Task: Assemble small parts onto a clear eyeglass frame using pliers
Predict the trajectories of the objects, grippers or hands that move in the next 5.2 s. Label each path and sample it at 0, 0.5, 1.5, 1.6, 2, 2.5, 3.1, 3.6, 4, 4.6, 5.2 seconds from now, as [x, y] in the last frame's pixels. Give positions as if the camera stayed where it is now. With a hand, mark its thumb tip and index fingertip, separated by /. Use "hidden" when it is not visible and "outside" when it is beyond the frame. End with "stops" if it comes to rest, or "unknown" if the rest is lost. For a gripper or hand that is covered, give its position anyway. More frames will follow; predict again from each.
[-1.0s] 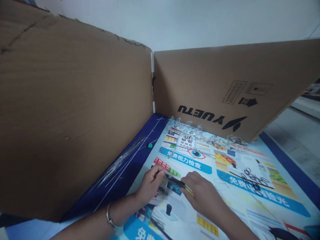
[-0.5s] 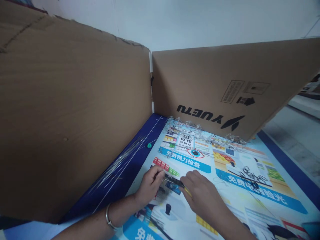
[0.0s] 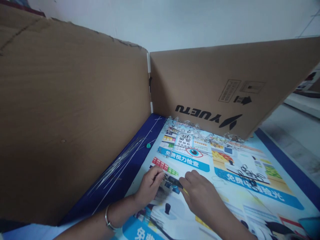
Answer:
left hand: [163, 173]/[163, 179] [163, 174]/[164, 181] [163, 175]/[164, 183] stops
right hand: [183, 187]/[183, 187] [184, 189]/[183, 189] [187, 192]/[182, 191] [187, 192]/[182, 191] [184, 192]/[182, 193] [184, 192]/[183, 191] [184, 191]/[184, 190] [184, 193]/[184, 192] stops

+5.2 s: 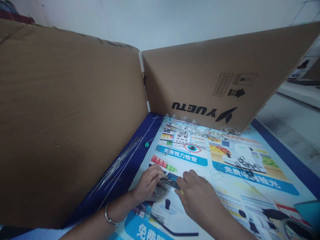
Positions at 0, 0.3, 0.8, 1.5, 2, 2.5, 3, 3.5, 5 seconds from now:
yellow-handled pliers: [177, 187] [177, 186] [184, 177] [183, 178] [186, 177] [187, 178] [190, 176] [185, 179] [181, 183]
clear eyeglass frame: [161, 187] [161, 187] [159, 180] [160, 181] [160, 180] [161, 179] [163, 179] [162, 182] [161, 184]
left hand: [162, 175]/[163, 180] [162, 174]/[163, 181] [158, 166]/[159, 174] [158, 165]/[158, 173] [157, 165]/[158, 172] [160, 169]/[162, 170] [161, 172]/[166, 173] [164, 171]/[169, 174] [161, 171]/[163, 176]
right hand: [180, 189]/[180, 188] [179, 189]/[180, 188] [183, 179]/[182, 177] [182, 184]/[181, 181] [185, 180]/[184, 179] [188, 181]/[187, 179] [191, 180]/[191, 179] [191, 179]/[191, 183] [182, 186]/[182, 183]

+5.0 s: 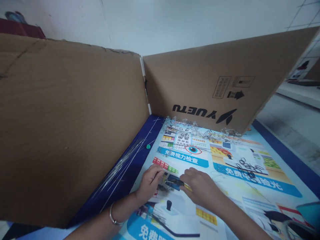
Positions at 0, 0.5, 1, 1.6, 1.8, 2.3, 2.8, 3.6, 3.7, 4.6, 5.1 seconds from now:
yellow-handled pliers: [182, 184] [182, 184] [181, 183] [180, 182] [180, 183] [180, 184] [180, 184] [179, 184] [179, 184] [183, 179] [184, 176]
right hand: [183, 186]/[183, 184] [183, 187]/[183, 185] [181, 186]/[181, 183] [179, 186]/[178, 181] [179, 186]/[178, 182] [179, 186]/[178, 183] [179, 188]/[179, 185] [177, 188]/[176, 184] [177, 188]/[176, 184] [180, 184]/[181, 184] [182, 180]/[182, 177]

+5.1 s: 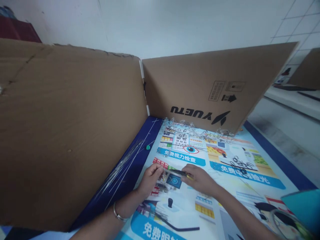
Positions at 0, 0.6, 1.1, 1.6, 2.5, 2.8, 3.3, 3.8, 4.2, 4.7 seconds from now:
yellow-handled pliers: [184, 174] [210, 175] [218, 183] [220, 189] [217, 194] [216, 189] [218, 186] [213, 184] [221, 190] [221, 192]
right hand: [183, 178]/[182, 176] [208, 178]/[211, 176] [216, 186]/[219, 184] [218, 193]/[221, 190] [214, 197]/[216, 198] [213, 189]/[214, 190] [216, 190]/[216, 186] [212, 187]/[214, 186] [220, 192]/[221, 194] [229, 193]/[224, 192]

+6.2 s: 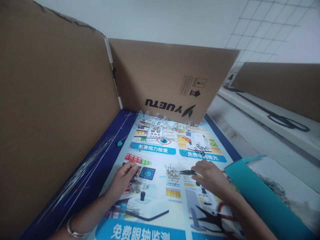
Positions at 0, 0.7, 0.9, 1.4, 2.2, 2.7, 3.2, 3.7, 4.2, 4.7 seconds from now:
yellow-handled pliers: [192, 173] [190, 174] [188, 172] [185, 169] [177, 164] [159, 167] [157, 170] [160, 169] [155, 171] [158, 168]
clear eyeglass frame: [135, 180] [135, 180] [135, 179] [135, 181] [135, 181] [135, 182] [135, 184] [134, 186] [133, 187] [135, 185]
small metal pin: hidden hidden hidden [173, 170] [164, 165] [146, 167] [142, 170] hidden hidden hidden
right hand: [194, 175]/[192, 172] [190, 175]/[189, 174] [189, 174]/[188, 172] [191, 168]/[192, 170] [182, 163]/[183, 166] [167, 166]/[161, 164] [165, 169]/[158, 168] [163, 168]/[161, 165] [158, 171]/[155, 168] [166, 167]/[160, 165]

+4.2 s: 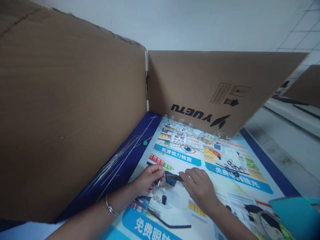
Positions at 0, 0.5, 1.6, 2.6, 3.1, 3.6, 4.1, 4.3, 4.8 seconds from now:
clear eyeglass frame: [158, 187] [160, 186] [160, 187] [158, 186] [160, 188] [157, 181] [157, 177] [158, 177] [159, 180]
left hand: [164, 171]/[163, 178] [164, 169]/[163, 173] [167, 174]/[166, 180] [162, 167]/[161, 174] [164, 170]/[163, 176] [161, 164]/[162, 169] [159, 162]/[161, 168] [159, 162]/[161, 168] [161, 164]/[161, 171]
right hand: [183, 179]/[180, 174] [193, 177]/[186, 173] [187, 176]/[184, 177] [178, 181]/[177, 177] [175, 182]/[175, 180] [180, 178]/[180, 173] [181, 180]/[180, 175] stops

